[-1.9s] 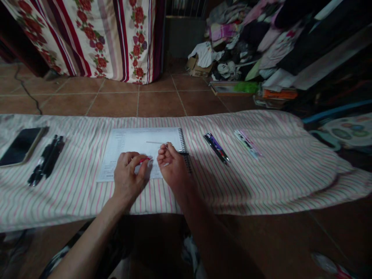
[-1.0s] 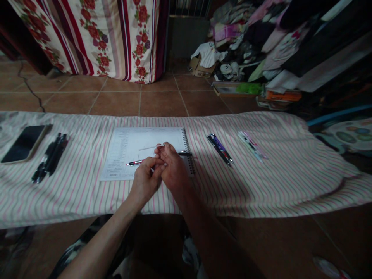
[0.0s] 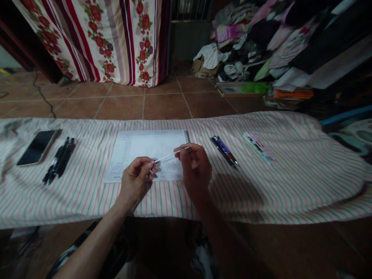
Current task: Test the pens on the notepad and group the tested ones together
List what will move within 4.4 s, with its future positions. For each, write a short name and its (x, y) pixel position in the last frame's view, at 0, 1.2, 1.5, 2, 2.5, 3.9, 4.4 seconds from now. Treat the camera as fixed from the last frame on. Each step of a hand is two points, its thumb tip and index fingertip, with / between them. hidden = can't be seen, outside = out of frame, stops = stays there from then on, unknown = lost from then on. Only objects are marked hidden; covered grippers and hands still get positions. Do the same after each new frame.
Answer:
right hand: (183, 149)/(182, 150) (177, 151)/(178, 151) (170, 154)/(171, 154) (164, 157)/(164, 161) (164, 158)/(162, 156) (161, 163)/(157, 163) (160, 164)/(157, 164)

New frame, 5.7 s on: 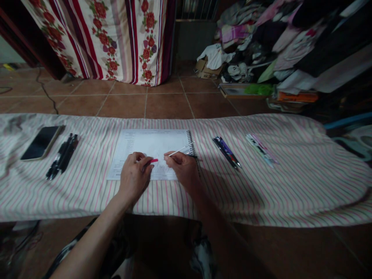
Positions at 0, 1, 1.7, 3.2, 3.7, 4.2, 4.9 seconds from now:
thin white ink refill: (178, 150) (181, 149) (182, 149) (171, 146) (174, 148) (167, 151) (167, 152)
right hand: (166, 157)/(164, 158) (166, 157)/(164, 157) (166, 156)/(166, 156) (160, 159)/(155, 155) (165, 153)/(159, 157) (160, 157)/(158, 147) (168, 153)/(162, 156)

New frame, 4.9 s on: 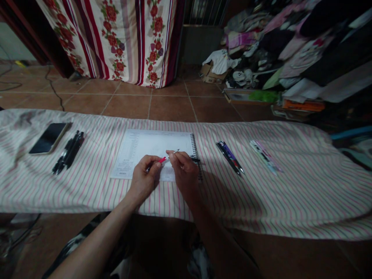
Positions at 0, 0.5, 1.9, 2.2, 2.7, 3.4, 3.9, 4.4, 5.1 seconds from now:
thin white ink refill: (171, 154) (172, 154) (172, 156) (171, 156) (172, 155) (172, 155) (173, 154) (164, 145) (163, 146)
right hand: (173, 154)/(166, 157) (173, 154)/(168, 155) (172, 155)/(169, 160) (173, 154)/(168, 159) (172, 155)/(168, 162) (171, 156)/(167, 160) (172, 155)/(167, 157) (171, 154)/(169, 149) (195, 159)/(193, 154)

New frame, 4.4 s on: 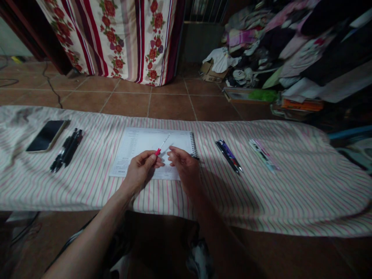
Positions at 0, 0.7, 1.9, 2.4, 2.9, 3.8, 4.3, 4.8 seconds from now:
pink pen barrel with black grip: (155, 156) (154, 155) (155, 154) (155, 154) (155, 154) (160, 161) stops
thin white ink refill: (164, 143) (162, 144) (163, 144) (163, 143) (162, 144) (174, 152) stops
black pen top with clip: (195, 158) (193, 157) (192, 154) (188, 148) (183, 145) (193, 142) (191, 142) (189, 144)
left hand: (160, 155)/(161, 155) (160, 154)/(158, 153) (161, 155)/(158, 151) (161, 156)/(157, 152) (160, 155)/(158, 152) (168, 161)/(167, 158) stops
right hand: (171, 153)/(169, 147) (195, 158)/(192, 153) (192, 157)/(190, 149) (186, 148)/(181, 148) (180, 147)/(177, 146) (189, 146)/(186, 140) (188, 146)/(186, 141) (185, 147)/(182, 142)

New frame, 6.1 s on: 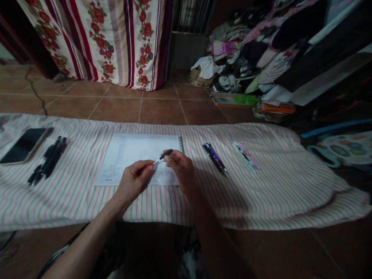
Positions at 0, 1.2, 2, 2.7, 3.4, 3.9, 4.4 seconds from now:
black pen top with clip: (166, 153) (159, 159) (157, 155) (159, 158) stops
right hand: (165, 156)/(164, 153) (157, 161)/(156, 159) (163, 155)/(158, 150) (155, 162)/(156, 153) (157, 160)/(156, 153) (156, 161)/(156, 159) (155, 162)/(156, 160)

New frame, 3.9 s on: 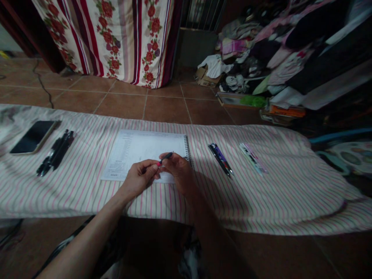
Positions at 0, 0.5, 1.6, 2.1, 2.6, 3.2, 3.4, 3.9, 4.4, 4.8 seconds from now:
pink pen barrel with black grip: (152, 167) (152, 167) (151, 167) (151, 168) (152, 167) (152, 163) (153, 162) (162, 153) (148, 159) (146, 158)
black pen top with clip: (167, 157) (167, 158) (166, 157) (166, 157) (165, 158) (167, 157) (167, 156) (182, 150) (169, 153) (168, 154)
left hand: (161, 165)/(161, 167) (160, 165)/(161, 168) (160, 165)/(161, 169) (160, 166)/(160, 170) (161, 166)/(162, 168) (161, 165)/(155, 165) (161, 164)/(154, 164) (157, 164)/(157, 172) (157, 156)/(157, 155) (154, 157)/(156, 155)
right hand: (163, 159)/(162, 157) (161, 160)/(162, 157) (162, 160)/(163, 157) (162, 160)/(163, 159) (162, 161)/(161, 160) (164, 157)/(163, 157) (165, 157)/(165, 156) (180, 149)/(181, 151) (168, 153)/(167, 154) (166, 154)/(173, 149)

